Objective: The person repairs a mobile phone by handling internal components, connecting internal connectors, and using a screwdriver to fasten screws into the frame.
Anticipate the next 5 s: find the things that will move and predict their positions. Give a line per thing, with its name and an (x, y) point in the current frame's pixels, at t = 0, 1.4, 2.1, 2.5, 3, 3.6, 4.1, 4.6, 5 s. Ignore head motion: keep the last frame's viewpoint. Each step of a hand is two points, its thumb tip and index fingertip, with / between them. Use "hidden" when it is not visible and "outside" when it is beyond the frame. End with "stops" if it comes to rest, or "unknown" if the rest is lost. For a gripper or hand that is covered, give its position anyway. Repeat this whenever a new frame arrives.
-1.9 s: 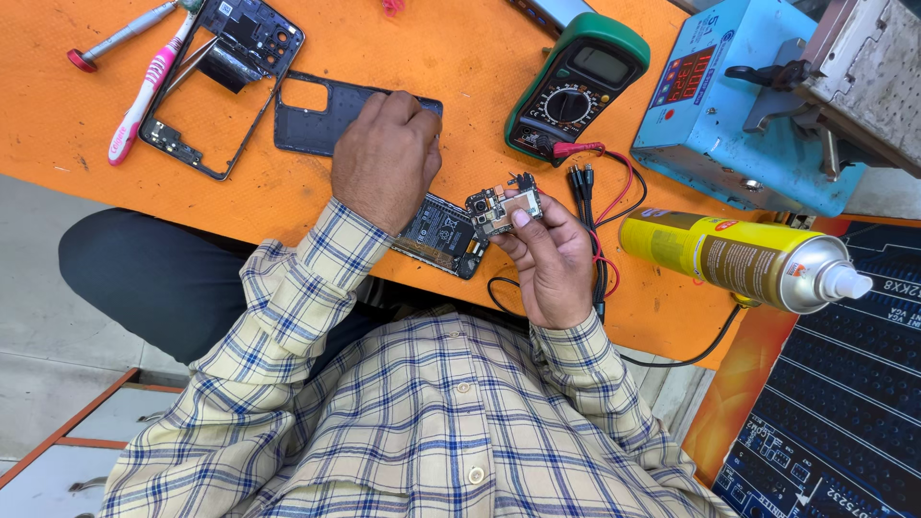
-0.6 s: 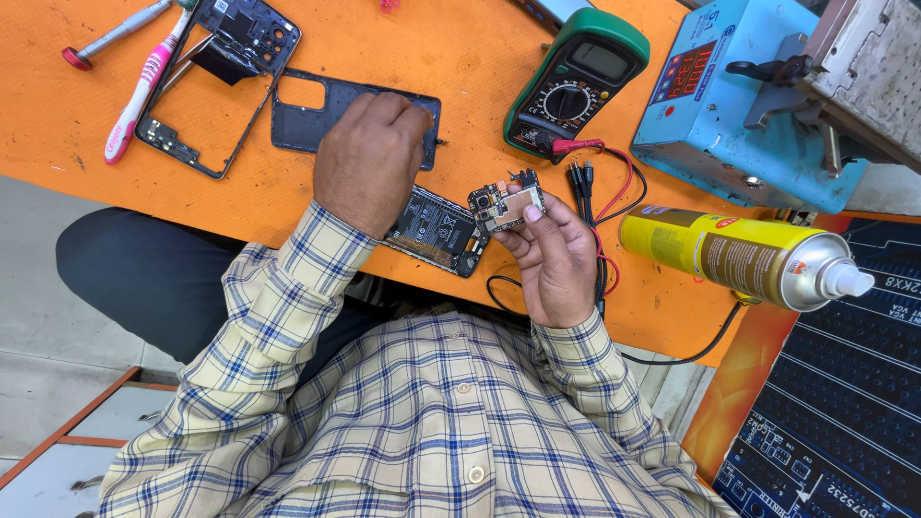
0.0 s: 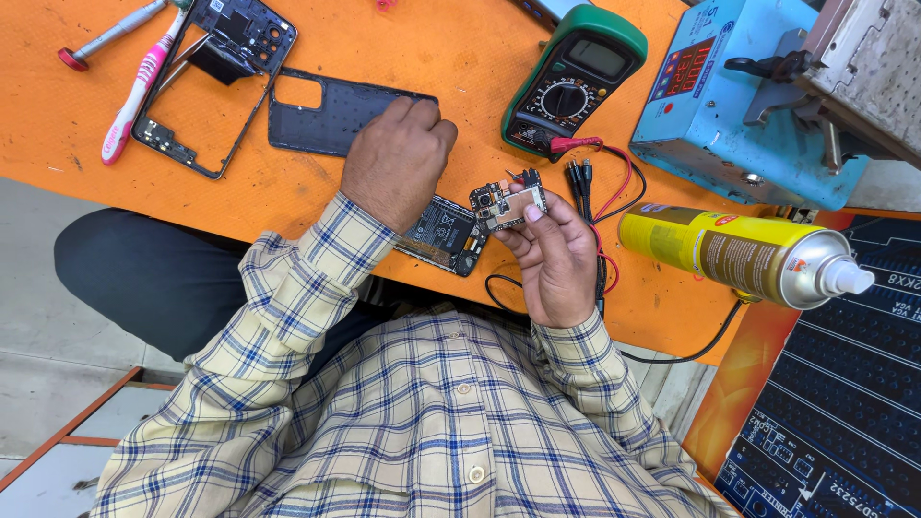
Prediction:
phone motherboard: (508, 203) (504, 200) (501, 200) (500, 201) (498, 203) (497, 207) (498, 214) stops
left hand: (434, 151)/(434, 144) (445, 231)/(449, 220) (456, 224)/(459, 218) (457, 222)/(458, 218) (455, 222)/(457, 216) (453, 222)/(454, 214) (450, 230)/(450, 217) (449, 237)/(446, 218) (450, 241)/(447, 220)
right hand: (537, 208)/(520, 188) (520, 210)/(518, 190) (516, 217)/(514, 189) (511, 220)/(513, 192) (507, 221)/(509, 192) (499, 227)/(509, 196) (496, 234)/(511, 207) stops

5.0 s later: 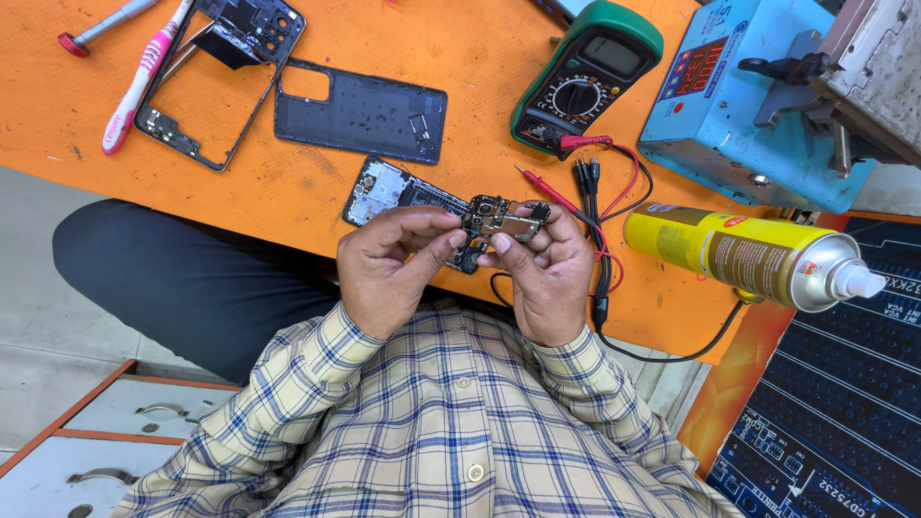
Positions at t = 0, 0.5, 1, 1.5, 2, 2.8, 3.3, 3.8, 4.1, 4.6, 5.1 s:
left hand: (453, 241)/(452, 219) (451, 235)/(449, 216) (452, 234)/(450, 218) (451, 245)/(444, 221) (455, 234)/(445, 214) (453, 239)/(451, 219) (454, 245)/(449, 235) (438, 218)/(438, 201) (408, 149)/(403, 128) (420, 152)/(413, 137) (436, 156)/(427, 145)
right hand: (502, 238)/(518, 210) (500, 236)/(508, 206) (505, 231)/(512, 203) (504, 235)/(515, 209) (497, 241)/(509, 216) (498, 244)/(512, 217) (493, 244)/(501, 213) (507, 231)/(513, 202) (515, 225)/(520, 198) stops

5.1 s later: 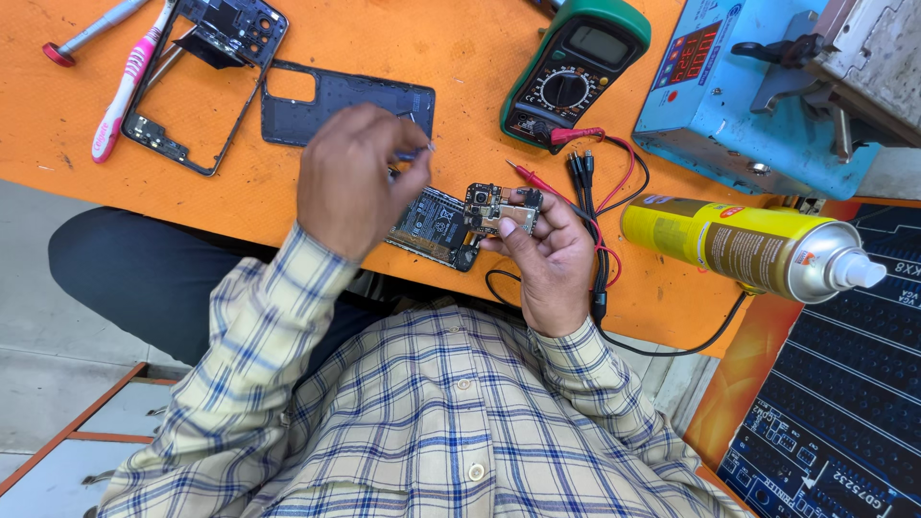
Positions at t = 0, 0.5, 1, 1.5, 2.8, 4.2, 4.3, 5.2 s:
phone motherboard: (501, 210) (502, 213) (501, 216) (505, 218) (513, 227) (468, 212) (463, 213) (467, 188)
left hand: (426, 154)/(416, 143) (476, 232)/(471, 208) (475, 240)/(468, 221) (465, 235)/(453, 206) (475, 251)/(462, 224) (442, 249)/(432, 198) (436, 251)/(422, 199) (414, 254)/(404, 217)
right hand: (508, 223)/(514, 196) (496, 225)/(510, 199) (492, 226)/(503, 201) (500, 228)/(516, 202) (502, 242)/(527, 213) (482, 219)/(486, 173) (479, 221)/(485, 174) (483, 197)/(485, 175)

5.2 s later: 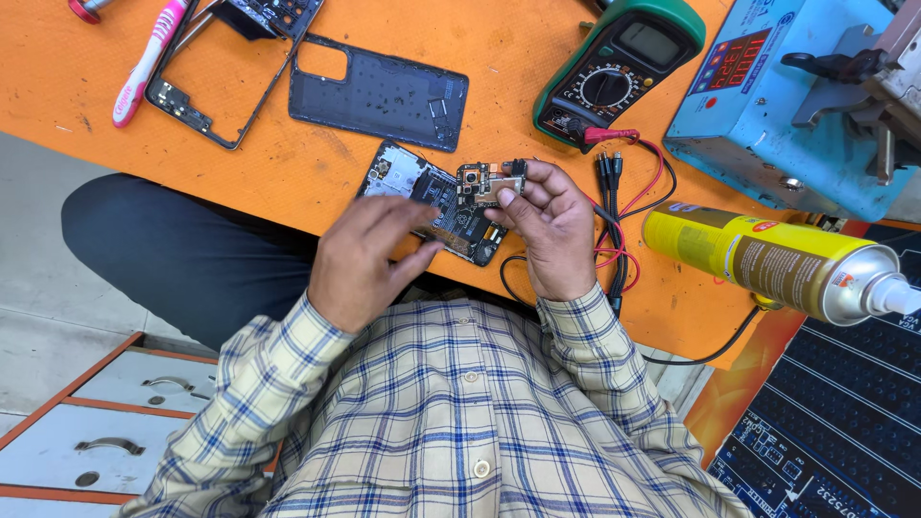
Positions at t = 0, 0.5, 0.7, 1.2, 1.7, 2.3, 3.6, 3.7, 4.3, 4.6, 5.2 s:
phone motherboard: (492, 183) (497, 193) (504, 207) (496, 233) stops
left hand: (435, 247)/(429, 209) (426, 257)/(422, 234) (433, 254)/(431, 227) (457, 243)/(460, 220) (460, 247)/(467, 219) (458, 238)/(464, 219) (456, 243)/(467, 214) stops
right hand: (508, 193)/(511, 170) (513, 199)/(518, 177) (519, 207)/(519, 189) (514, 229)/(512, 203) (518, 231)/(516, 204) (527, 225)/(526, 204) (507, 236)/(520, 214) stops

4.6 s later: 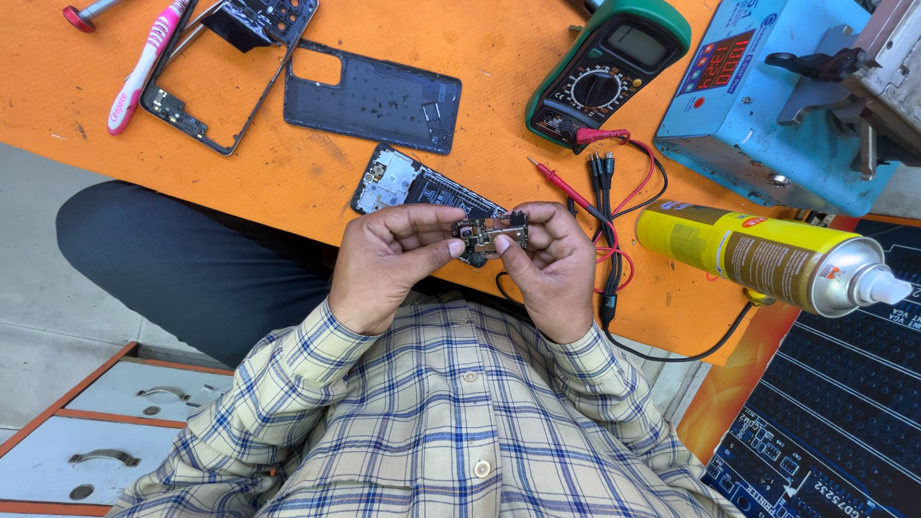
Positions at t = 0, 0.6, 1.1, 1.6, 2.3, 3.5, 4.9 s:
phone motherboard: (491, 233) (492, 235) (493, 235) (494, 234) (489, 234) (502, 196) (525, 209)
open phone body with battery: (426, 199) (426, 199) (426, 199) (426, 199) (426, 199) (418, 207) (451, 239)
left hand: (455, 247)/(461, 215) (456, 245)/(463, 214) (455, 244)/(461, 217) (457, 245)/(463, 221) (452, 243)/(457, 213) (413, 245)/(365, 177) (437, 313)/(481, 185)
right hand: (501, 239)/(513, 217) (503, 242)/(516, 218) (504, 243)/(517, 219) (503, 242)/(517, 219) (498, 240)/(511, 220) (509, 197)/(518, 170) (533, 214)/(545, 188)

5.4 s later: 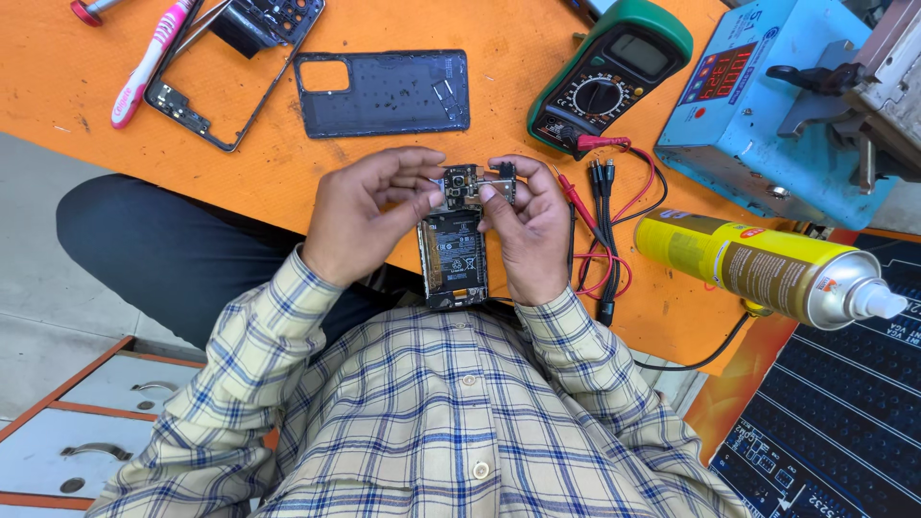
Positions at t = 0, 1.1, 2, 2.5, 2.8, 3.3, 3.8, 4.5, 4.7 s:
phone motherboard: (478, 186) (446, 175) (447, 186) stops
left hand: (438, 198)/(439, 157) (408, 171)/(411, 157) (417, 177)/(417, 166) (417, 176)/(418, 166) (419, 178)/(418, 169) (418, 180)/(417, 171) (416, 184)/(417, 176) (416, 225)/(411, 179) (421, 231)/(418, 181)
right hand: (486, 189)/(495, 163) (510, 200)/(514, 172) (459, 252)/(445, 216) (464, 260)/(451, 222) stops

